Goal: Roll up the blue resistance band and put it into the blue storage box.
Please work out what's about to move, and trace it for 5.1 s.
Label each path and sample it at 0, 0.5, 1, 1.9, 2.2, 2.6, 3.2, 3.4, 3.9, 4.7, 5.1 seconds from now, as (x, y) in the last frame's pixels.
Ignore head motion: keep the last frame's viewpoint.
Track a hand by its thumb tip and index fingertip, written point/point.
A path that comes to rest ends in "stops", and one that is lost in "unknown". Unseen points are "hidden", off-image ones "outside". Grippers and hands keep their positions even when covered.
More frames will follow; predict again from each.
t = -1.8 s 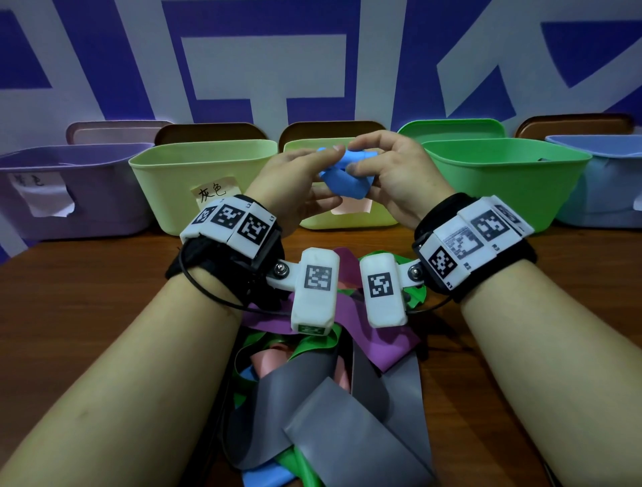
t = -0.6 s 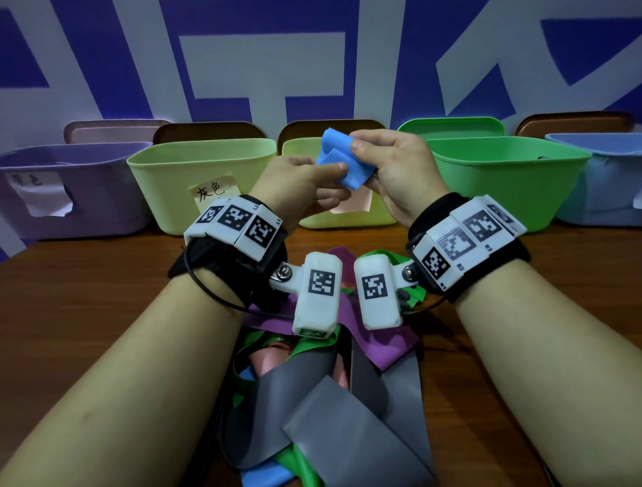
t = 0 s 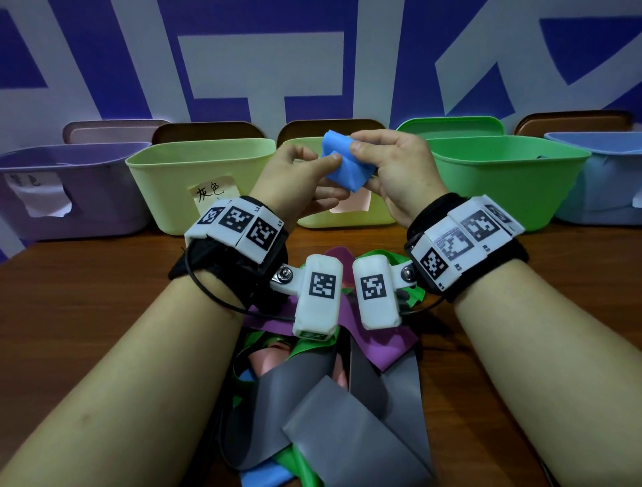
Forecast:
blue resistance band: (347, 161) (352, 158) (342, 161) (338, 164) (340, 166) (339, 158) (352, 58) outside outside outside outside
left hand: (337, 154)/(323, 159) (349, 154)/(342, 165) (341, 165)/(329, 160) (330, 138)/(342, 155) (332, 156)/(338, 160) (328, 171)/(332, 153) (329, 81)/(333, 65) outside unknown
right hand: (349, 145)/(347, 138) (351, 143)/(351, 136) (345, 145)/(343, 136) (342, 168)/(338, 148) (341, 155)/(336, 146) (337, 163)/(343, 149) (346, 74)/(350, 62) outside outside outside outside

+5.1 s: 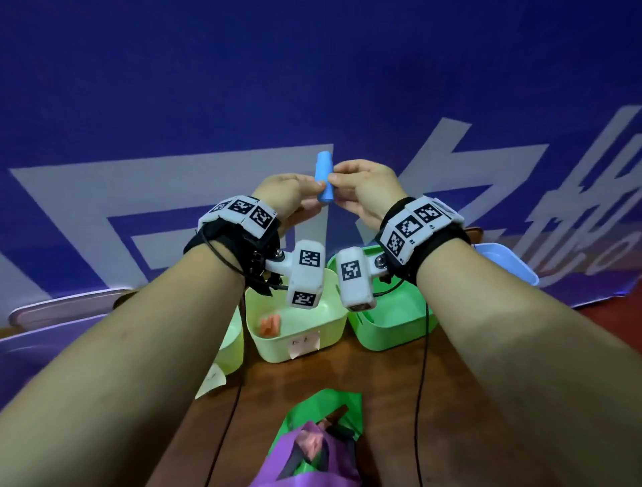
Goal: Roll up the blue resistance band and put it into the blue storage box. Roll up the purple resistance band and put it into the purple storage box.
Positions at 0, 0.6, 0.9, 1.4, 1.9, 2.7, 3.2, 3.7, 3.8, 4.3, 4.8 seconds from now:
blue resistance band: (324, 176) (447, 196) (463, 219) (459, 252) (451, 266) (446, 274) (443, 276) (445, 280) (445, 280) hidden hidden
left hand: (321, 184)/(324, 184) (437, 208)/(440, 210) (455, 230)/(456, 233) (442, 245)/(444, 246) (439, 244)/(440, 246) (432, 248)/(433, 249) (429, 246)/(431, 247) (427, 237)/(430, 238) (427, 233)/(429, 236) (381, 228)/(382, 233) (274, 292)/(274, 299)
right hand: (328, 179)/(333, 171) (445, 205)/(451, 195) (461, 227)/(465, 219) (461, 261)/(456, 258) (452, 276)/(452, 271) (449, 285)/(450, 281) (444, 285)/(446, 283) (453, 265)/(453, 271) (456, 258)/(455, 263) (422, 233)/(425, 236) (310, 293)/(316, 298)

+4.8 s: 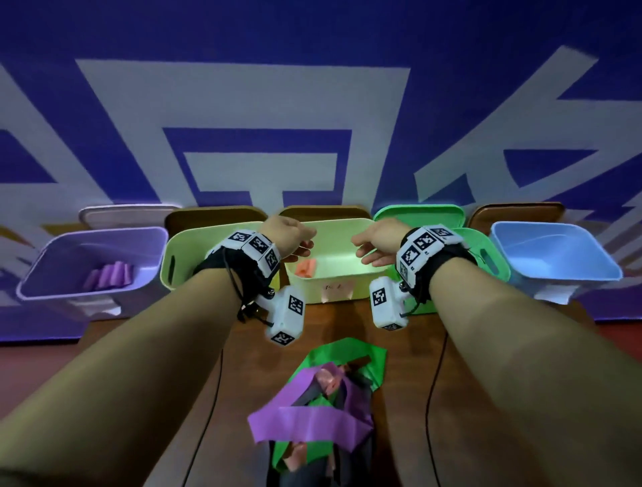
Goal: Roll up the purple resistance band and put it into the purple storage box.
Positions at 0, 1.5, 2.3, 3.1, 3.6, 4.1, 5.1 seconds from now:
purple resistance band: (313, 417) (313, 417) (304, 418) (357, 439) (351, 424) (351, 425) (357, 401)
left hand: (315, 229)/(314, 237) (282, 423)/(277, 438) (275, 412)/(267, 425) (346, 442)/(347, 478) (322, 397)/(325, 417) (334, 402)/(328, 416) (340, 421)/(338, 413)
right hand: (351, 239)/(356, 245) (318, 433)/(315, 432) (300, 419)/(306, 407) (399, 394)/(392, 403) (382, 389)/(384, 403) (382, 381)/(378, 380) (406, 360)/(405, 343)

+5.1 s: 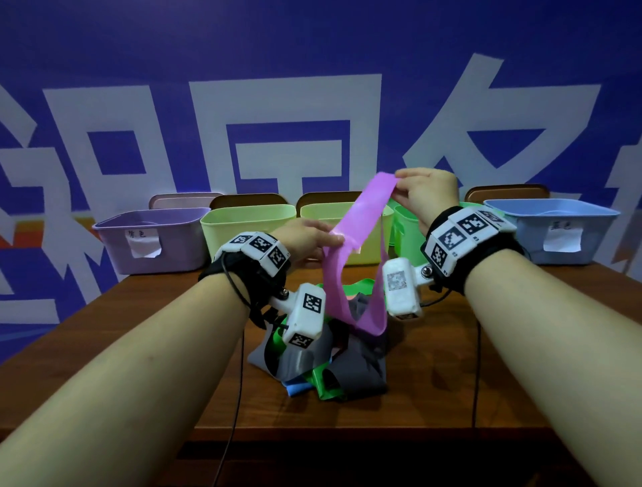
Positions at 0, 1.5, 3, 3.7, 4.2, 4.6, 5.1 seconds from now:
purple resistance band: (359, 249) (354, 218) (344, 310) (339, 326) (337, 320) stops
left hand: (341, 245)/(340, 239) (348, 96)/(351, 95) (342, 207)/(345, 216) (332, 231)/(332, 239) (329, 231)/(334, 229) stops
right hand: (393, 185)/(391, 175) (367, 102)/(371, 100) (346, 202)/(345, 214) (331, 232)/(329, 238) (333, 231)/(330, 226) stops

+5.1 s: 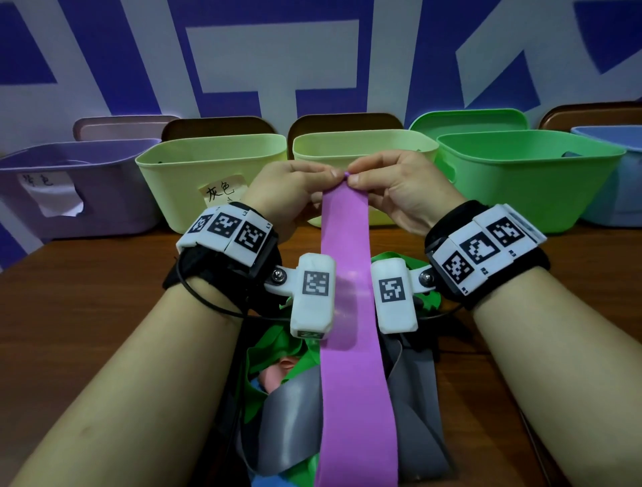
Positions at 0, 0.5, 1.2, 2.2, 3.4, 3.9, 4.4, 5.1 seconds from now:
purple resistance band: (352, 331) (351, 321) (352, 302) (352, 281) (349, 259) (346, 246) (348, 234) (349, 226)
left hand: (340, 175)/(345, 180) (338, 178)/(339, 166) (337, 180)/(339, 164) (339, 179)/(342, 167) (333, 174)/(339, 182) (334, 169)/(336, 180) (331, 178)/(332, 165) (344, 185)/(351, 174)
right hand: (346, 183)/(347, 173) (346, 175)/(343, 173) (346, 172)/(342, 171) (348, 175)/(343, 170) (337, 171)/(334, 162) (342, 176)/(337, 169) (346, 165)/(337, 175) (348, 166)/(342, 171)

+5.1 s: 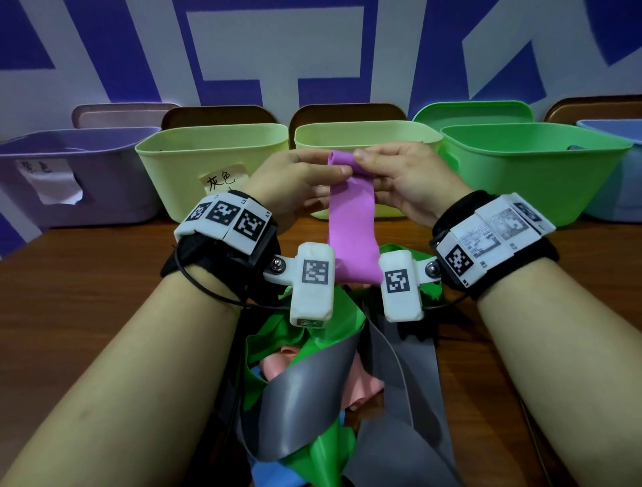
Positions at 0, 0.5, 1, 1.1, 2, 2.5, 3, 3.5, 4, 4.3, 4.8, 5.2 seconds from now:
purple resistance band: (352, 216) (355, 209) (353, 191) (358, 199) (350, 185) (356, 182) (350, 187) (353, 182) (347, 173) stops
left hand: (348, 175)/(355, 163) (344, 157)/(357, 164) (340, 172)/(344, 156) (341, 169)/(345, 152) (346, 158)/(350, 170) (347, 164)/(348, 158) (346, 154)/(347, 163) (343, 170)/(344, 154) (337, 160)/(337, 151) (339, 170)/(340, 152) (336, 162)/(336, 161) (343, 160)/(339, 166)
right hand: (351, 155)/(346, 160) (353, 169)/(356, 155) (351, 161)/(344, 164) (353, 163)/(351, 160) (351, 161)/(354, 142) (357, 137)/(358, 150) (356, 131)/(354, 154) (351, 152)/(353, 153) (349, 148)/(352, 147) (352, 153)/(352, 157) (351, 169)/(352, 152) (352, 159)/(349, 154)

